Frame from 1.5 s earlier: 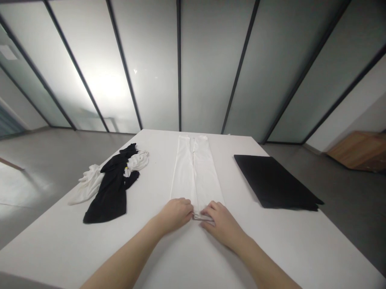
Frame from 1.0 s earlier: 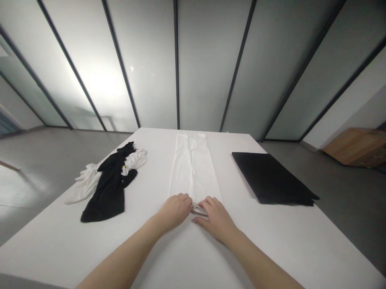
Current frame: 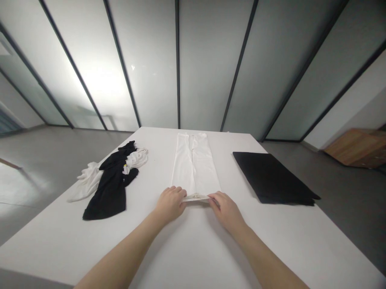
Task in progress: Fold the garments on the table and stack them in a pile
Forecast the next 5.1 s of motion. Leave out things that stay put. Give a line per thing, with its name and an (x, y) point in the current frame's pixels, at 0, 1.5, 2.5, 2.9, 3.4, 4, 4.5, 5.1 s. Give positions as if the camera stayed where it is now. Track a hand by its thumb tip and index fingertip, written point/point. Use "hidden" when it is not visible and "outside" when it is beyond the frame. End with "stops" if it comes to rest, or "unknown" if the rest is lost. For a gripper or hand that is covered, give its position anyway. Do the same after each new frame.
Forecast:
white trousers: (195, 169) (193, 214) (193, 223) (193, 224) (193, 230) (193, 237) (194, 240) (193, 243)
left hand: (182, 203)/(184, 200) (182, 243)/(182, 243) (182, 209)/(185, 211) (182, 202)/(186, 192) (185, 205)/(182, 219) (183, 215)/(179, 219) (179, 201)/(183, 199) (170, 191)/(170, 188)
right hand: (209, 199)/(207, 200) (212, 248)/(202, 248) (206, 223)/(206, 227) (205, 214)/(202, 198) (206, 211)/(211, 225) (204, 213)/(207, 221) (207, 211)/(202, 203) (221, 199)/(220, 193)

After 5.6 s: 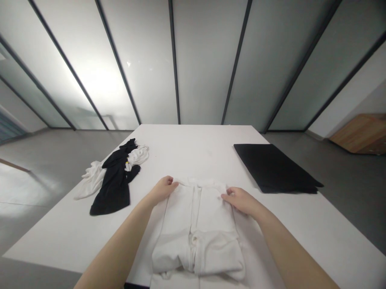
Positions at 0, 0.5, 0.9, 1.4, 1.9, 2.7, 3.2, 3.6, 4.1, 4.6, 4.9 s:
white trousers: (197, 234) (197, 234) (197, 230) (195, 213) (195, 172) (195, 177) (196, 180) stops
left hand: (178, 183)/(174, 186) (175, 186)/(178, 197) (174, 175)/(182, 181) (176, 146)/(180, 149) (170, 135)/(174, 139) (169, 177)/(170, 170) (171, 180)/(173, 173) (177, 187)/(179, 178) (176, 181)/(167, 171) (176, 188)/(174, 176) (177, 184)/(171, 171)
right hand: (221, 195)/(226, 199) (223, 185)/(216, 190) (222, 182)/(215, 184) (216, 150)/(211, 153) (218, 134)/(218, 137) (219, 178)/(217, 174) (219, 185)/(217, 180) (219, 191)/(215, 185) (218, 186)/(215, 176) (219, 189)/(214, 182) (221, 192)/(215, 174)

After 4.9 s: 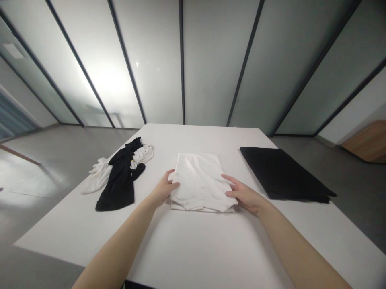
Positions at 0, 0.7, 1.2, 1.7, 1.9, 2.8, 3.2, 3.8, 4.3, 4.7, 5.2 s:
white trousers: (201, 184) (202, 184) (201, 184) (201, 184) (201, 184) (201, 186) (201, 186) (201, 186) (201, 188) (202, 200) (203, 223)
left hand: (181, 184)/(175, 172) (174, 188)/(173, 179) (174, 198)/(173, 187) (177, 187)/(173, 178) (179, 189)/(175, 178) (178, 185)/(181, 186) (193, 207)/(195, 191) (194, 207)/(188, 212) (198, 205)/(200, 195) (196, 200)/(198, 188) (197, 199)/(198, 196)
right hand: (226, 195)/(220, 177) (226, 189)/(227, 184) (231, 201)/(234, 200) (225, 190)/(225, 186) (225, 190)/(225, 183) (222, 188)/(220, 184) (212, 197)/(209, 195) (209, 206)/(213, 212) (206, 202)/(204, 203) (204, 201)/(200, 190) (202, 202)/(202, 202)

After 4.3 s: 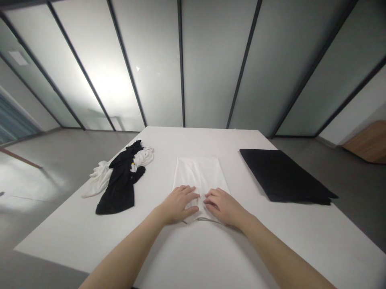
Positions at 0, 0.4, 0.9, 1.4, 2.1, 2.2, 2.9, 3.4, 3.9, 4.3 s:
white trousers: (201, 190) (202, 202) (203, 226) (203, 238) (202, 240) (202, 240) (203, 239) (203, 238) stops
left hand: (197, 208)/(200, 198) (196, 202)/(198, 190) (197, 202)/(198, 198) (198, 201)/(195, 202) (195, 195)/(192, 181) (191, 192)/(187, 179) (179, 187)/(177, 184) (180, 184)/(173, 189) (182, 185)/(172, 194) (181, 181)/(175, 190)
right hand: (206, 205)/(204, 206) (204, 204)/(200, 193) (202, 205)/(202, 205) (205, 203)/(207, 207) (204, 197)/(206, 185) (209, 193)/(210, 183) (219, 188)/(222, 187) (225, 189)/(231, 194) (227, 193)/(232, 200) (224, 189)/(224, 188)

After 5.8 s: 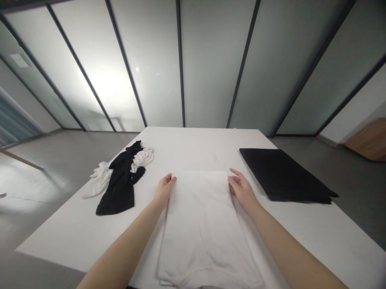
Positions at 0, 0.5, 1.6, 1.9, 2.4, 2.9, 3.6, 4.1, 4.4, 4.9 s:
white trousers: (204, 230) (202, 228) (204, 222) (204, 222) (205, 219) (205, 210) (201, 178) (201, 186) (201, 186) (202, 180)
left hand: (179, 176)/(179, 176) (178, 180)/(169, 170) (178, 178)/(176, 173) (177, 178)/(176, 176) (184, 192)/(185, 188) (185, 199)/(188, 199) (182, 188)/(181, 185) (175, 178)/(175, 177) (194, 213)/(196, 201) (182, 200)/(189, 197)
right hand: (227, 178)/(228, 172) (222, 185)/(218, 182) (221, 187)/(220, 177) (225, 181)/(225, 173) (222, 187)/(220, 180) (227, 198)/(219, 196) (225, 188)/(219, 184) (226, 181)/(222, 180) (209, 206)/(205, 192) (218, 200)/(207, 195)

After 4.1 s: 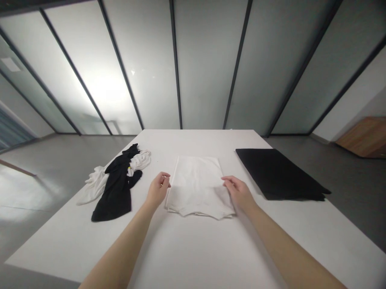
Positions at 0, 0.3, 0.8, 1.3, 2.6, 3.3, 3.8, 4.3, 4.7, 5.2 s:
white trousers: (198, 188) (199, 188) (199, 181) (202, 214) (200, 207) (199, 207) (200, 206) (197, 194) (194, 185) (191, 171)
left hand: (173, 180)/(173, 180) (193, 216)/(194, 203) (180, 203)/(187, 199) (181, 221)/(175, 229) (192, 169)/(188, 163) (180, 170)/(176, 166) (178, 165)/(175, 166) (176, 163)/(178, 166) (175, 167)/(175, 169) (176, 169)/(179, 169)
right hand: (224, 182)/(220, 181) (207, 207)/(203, 194) (216, 201)/(205, 196) (214, 221)/(214, 227) (197, 169)/(202, 164) (211, 169)/(219, 166) (214, 164)/(216, 160) (212, 168)/(211, 170) (210, 170)/(209, 173) (215, 166)/(210, 166)

